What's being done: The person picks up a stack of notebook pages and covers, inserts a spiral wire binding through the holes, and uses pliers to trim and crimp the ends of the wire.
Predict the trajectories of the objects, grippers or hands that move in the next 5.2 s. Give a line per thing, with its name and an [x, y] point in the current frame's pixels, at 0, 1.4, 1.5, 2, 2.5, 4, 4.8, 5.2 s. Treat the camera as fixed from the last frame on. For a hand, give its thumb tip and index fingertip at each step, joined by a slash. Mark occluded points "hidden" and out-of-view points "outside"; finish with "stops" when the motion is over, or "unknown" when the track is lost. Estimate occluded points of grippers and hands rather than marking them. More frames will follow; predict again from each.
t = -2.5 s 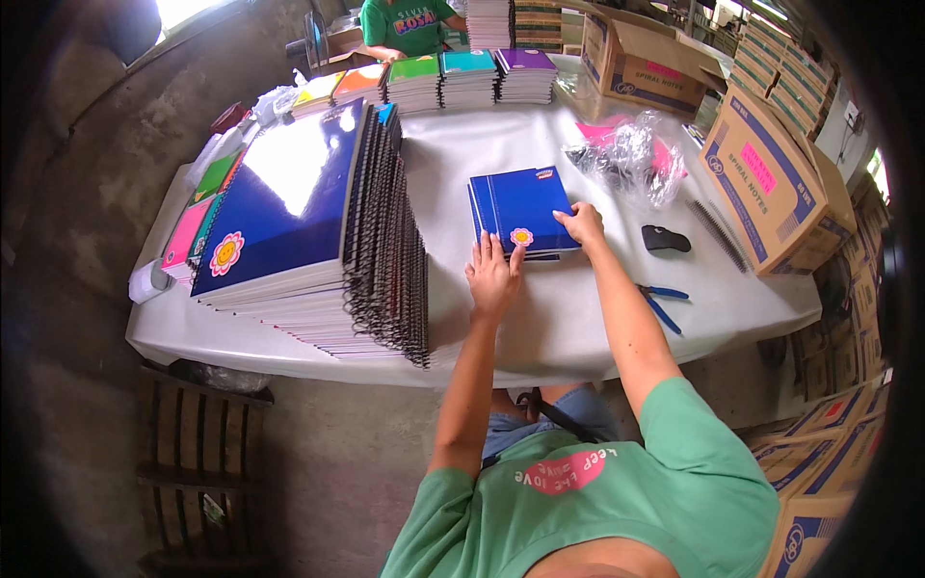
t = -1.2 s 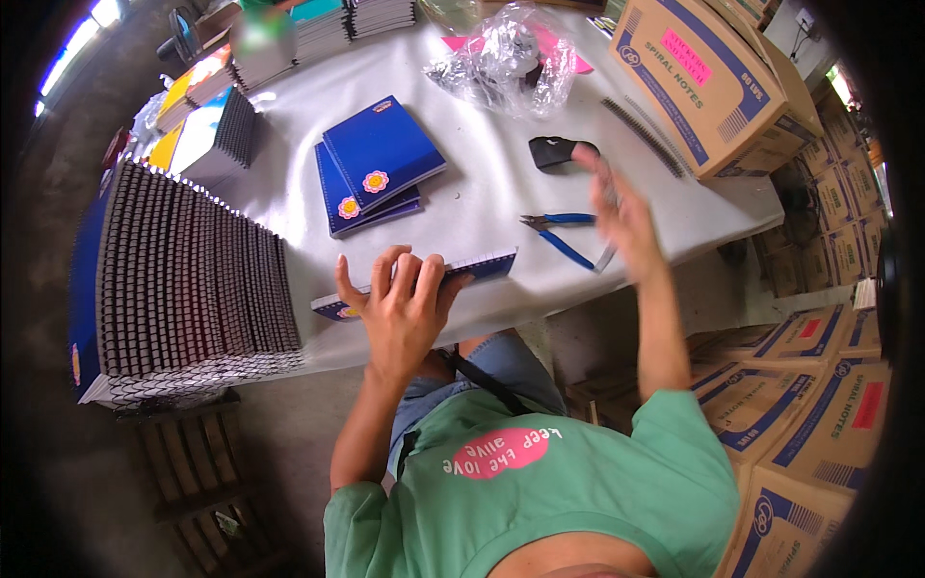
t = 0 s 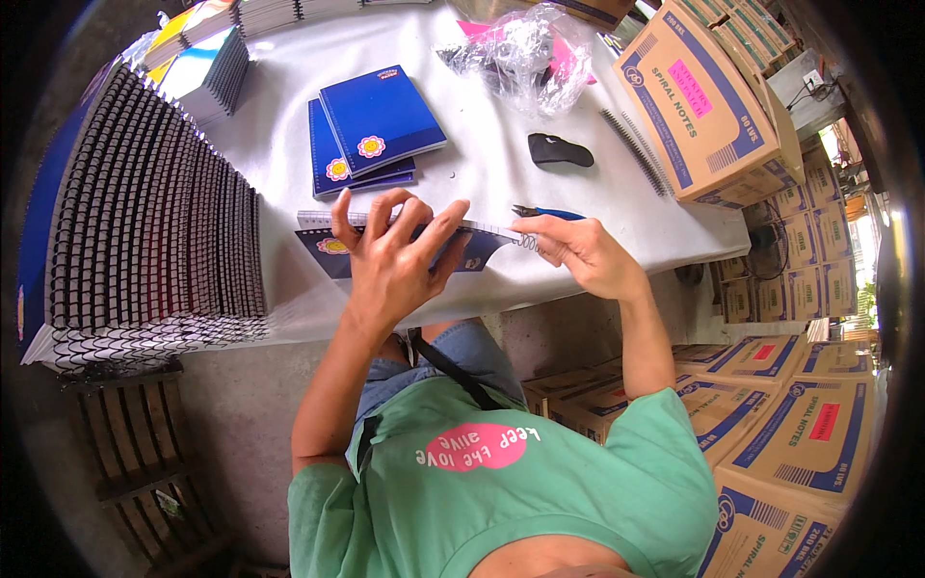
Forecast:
blue notebook with flower sticker: [434, 246] [428, 251] [425, 253] [389, 242] [394, 245] [392, 236] [391, 243] [405, 246]
spiral binding wire: [526, 241] [512, 245] [521, 251] [501, 229] [512, 221] [548, 251] [534, 262] [534, 275]
black rubber pad: [559, 150] [533, 218] [562, 238] [492, 171] [483, 177] [483, 177] [565, 240] [527, 222]
left hand: [459, 237]/[462, 207] [485, 250]/[432, 242] [486, 251]/[433, 241] [486, 242]/[460, 222] [491, 232]/[460, 221] [486, 250]/[448, 224] [488, 255]/[437, 230] [482, 264]/[427, 238]
right hand: [537, 251]/[518, 231] [522, 230]/[512, 222] [544, 237]/[532, 226] [537, 179]/[529, 155] [519, 231]/[531, 208] [504, 235]/[498, 233] [560, 222]/[546, 209] [517, 227]/[514, 215]

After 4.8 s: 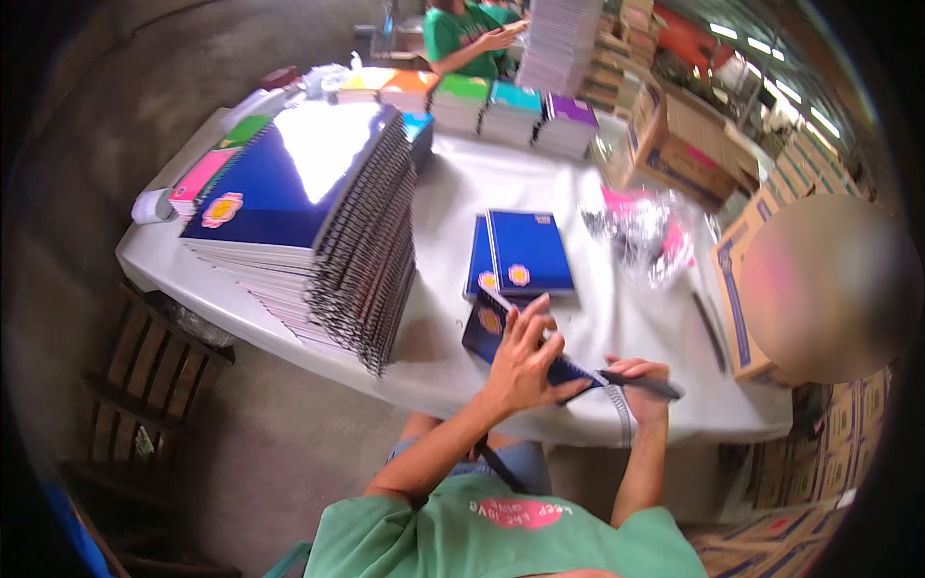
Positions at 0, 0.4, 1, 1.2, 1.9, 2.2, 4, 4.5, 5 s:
blue notebook with flower sticker: [517, 350] [519, 356] [545, 366] [548, 366] [551, 364] [554, 369] [529, 361] stops
spiral binding wire: [613, 396] [602, 419] [616, 380] [612, 372] [610, 350] [592, 354] hidden hidden hidden
black rubber pad: [640, 383] [618, 363] [574, 340] [586, 353] [569, 326] [562, 301] hidden hidden hidden
left hand: [583, 381]/[555, 351] [576, 386]/[545, 355] [550, 361]/[516, 320] [553, 361]/[513, 324] [551, 353]/[510, 300] [546, 354]/[496, 283] [499, 410]/[486, 371] [383, 553]/[409, 531] [358, 502]/[375, 481]
right hand: [639, 372]/[631, 359] [608, 367]/[609, 357] [583, 355]/[577, 334] [581, 354]/[575, 338] [567, 329]/[557, 314] [557, 316]/[548, 292] unknown

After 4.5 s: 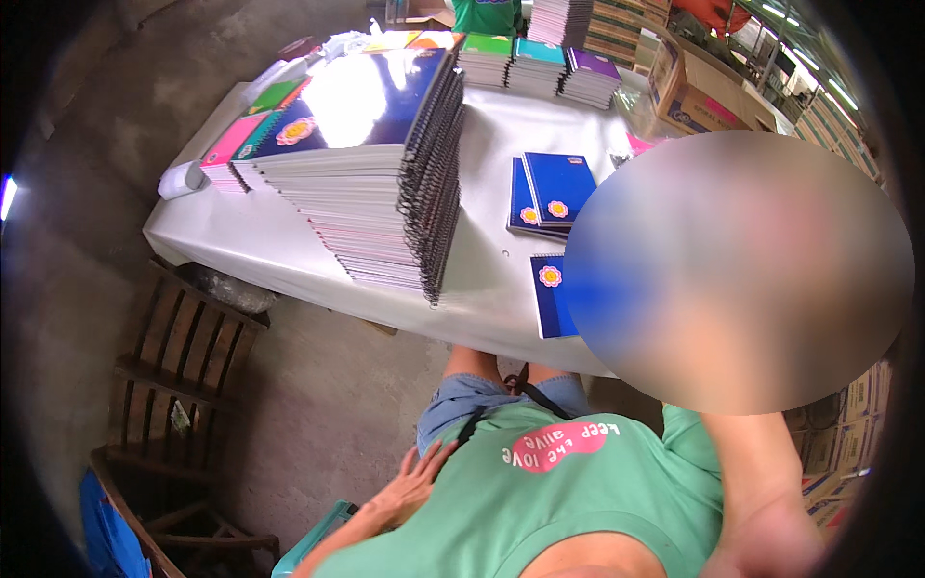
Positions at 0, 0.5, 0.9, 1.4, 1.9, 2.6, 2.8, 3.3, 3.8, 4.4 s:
blue notebook with flower sticker: [564, 296] [564, 296] [564, 296] [564, 296] [564, 296] [579, 303] [594, 288] [586, 259] [595, 244] [598, 237]
spiral binding wire: hidden hidden [576, 258] [576, 258] [576, 258] [561, 261] [599, 260] [596, 246] [594, 245] [595, 238]
blue-handled pliers: [667, 302] [667, 302] [667, 302] [667, 302] [667, 302] [667, 302] [667, 302] [667, 302] [653, 293] [602, 313]
left hand: [430, 494]/[458, 468] [411, 435]/[428, 412] [554, 401]/[558, 363] [596, 398]/[616, 366] [544, 293]/[535, 265] [541, 273]/[524, 252] [555, 257]/[551, 256] [551, 264]/[544, 253] [562, 264]/[557, 255] [564, 270]/[572, 259]

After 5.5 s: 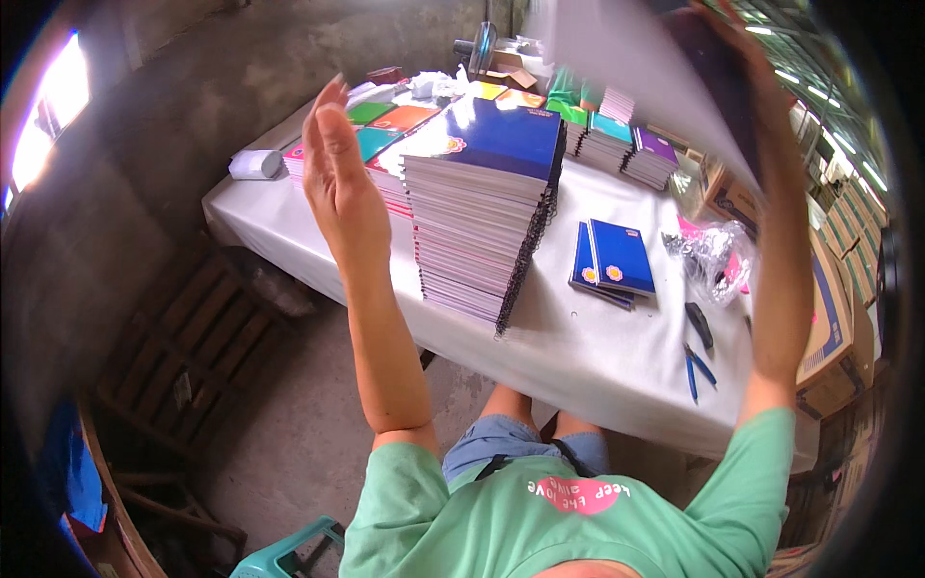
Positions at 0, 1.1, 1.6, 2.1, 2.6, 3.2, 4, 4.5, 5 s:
blue notebook with flower sticker: [672, 79] [482, 130] stops
blue notebook with flower sticker: [622, 256] [602, 260] [625, 257] [674, 240] [620, 315] [612, 335] [546, 466] [304, 442] [230, 382]
spiral binding wire: hidden hidden hidden [771, 346] [771, 346] [759, 342] [675, 390] [250, 314] [256, 284]
left hand: [359, 109]/[352, 85] [594, 276]/[565, 249] [599, 254]/[575, 237] [649, 208]/[654, 205] [639, 292]/[650, 290] [634, 325]/[644, 312] [577, 434]/[564, 420] [259, 402]/[243, 412] [189, 330]/[178, 341]
right hand: [654, 51]/[638, 33] [621, 261]/[634, 274] [641, 257]/[652, 260] [699, 291]/[705, 295] [745, 326]/[759, 320] [749, 331]/[751, 318] [664, 404]/[644, 395] [267, 323]/[264, 335] [269, 285]/[269, 299]

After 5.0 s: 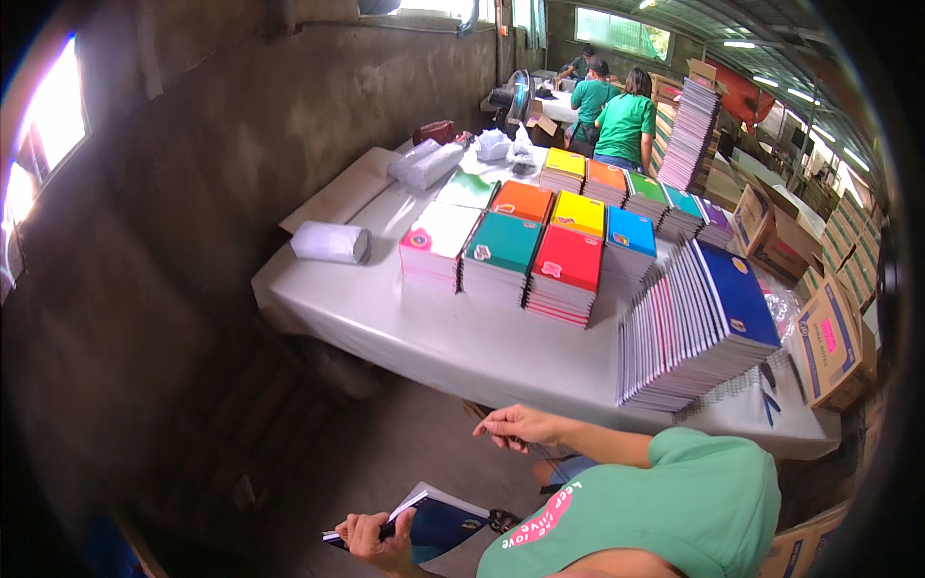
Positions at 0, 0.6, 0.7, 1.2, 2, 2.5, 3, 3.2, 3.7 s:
blue notebook with flower sticker: [431, 526] [380, 360] [371, 344] [309, 308] [276, 235] [241, 196] [260, 249] [260, 241] [266, 189]
spiral binding wire: [513, 438] [435, 327] [416, 317] [357, 315] [276, 245] [206, 175] [266, 222] [264, 222] [261, 175]
left hand: [409, 504]/[391, 519] [388, 342]/[354, 337] [378, 328]/[349, 320] [323, 300]/[305, 291] [321, 175]/[329, 194] [270, 130]/[286, 165] [278, 187]/[284, 231] [282, 187]/[283, 230] [290, 133]/[289, 172]
right hand: [488, 424]/[478, 434] [430, 322]/[420, 332] [422, 320]/[413, 328] [399, 309]/[381, 333] [345, 221]/[360, 251] [290, 148]/[321, 172] [315, 236]/[342, 251] [315, 235]/[344, 254] [323, 183]/[335, 213]

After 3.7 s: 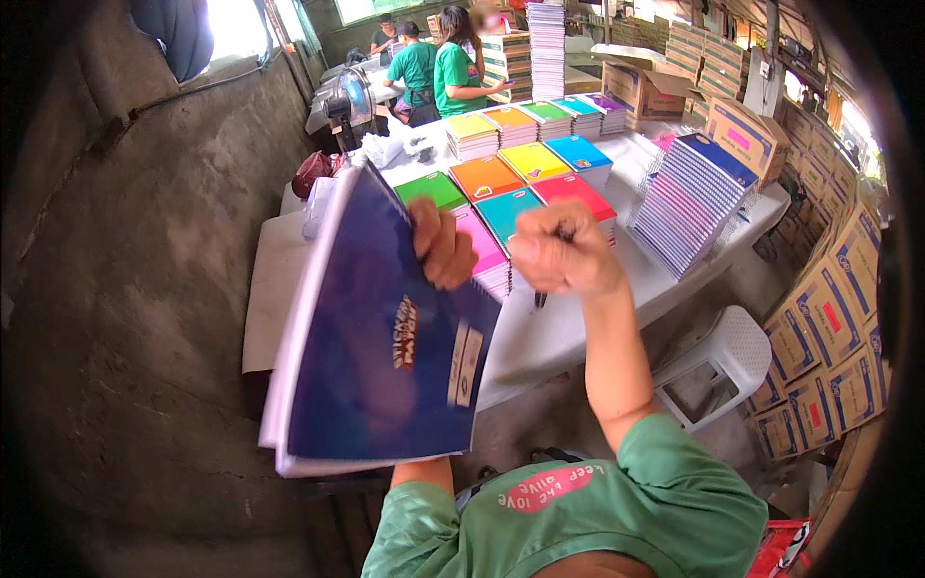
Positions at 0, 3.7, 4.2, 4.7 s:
blue notebook with flower sticker: [383, 332] [544, 331] stops
left hand: [344, 212]/[386, 280] [282, 500]/[207, 467] unknown
right hand: [510, 252]/[544, 281] [563, 501]/[568, 503] [566, 468]/[563, 466] [835, 264]/[820, 234]

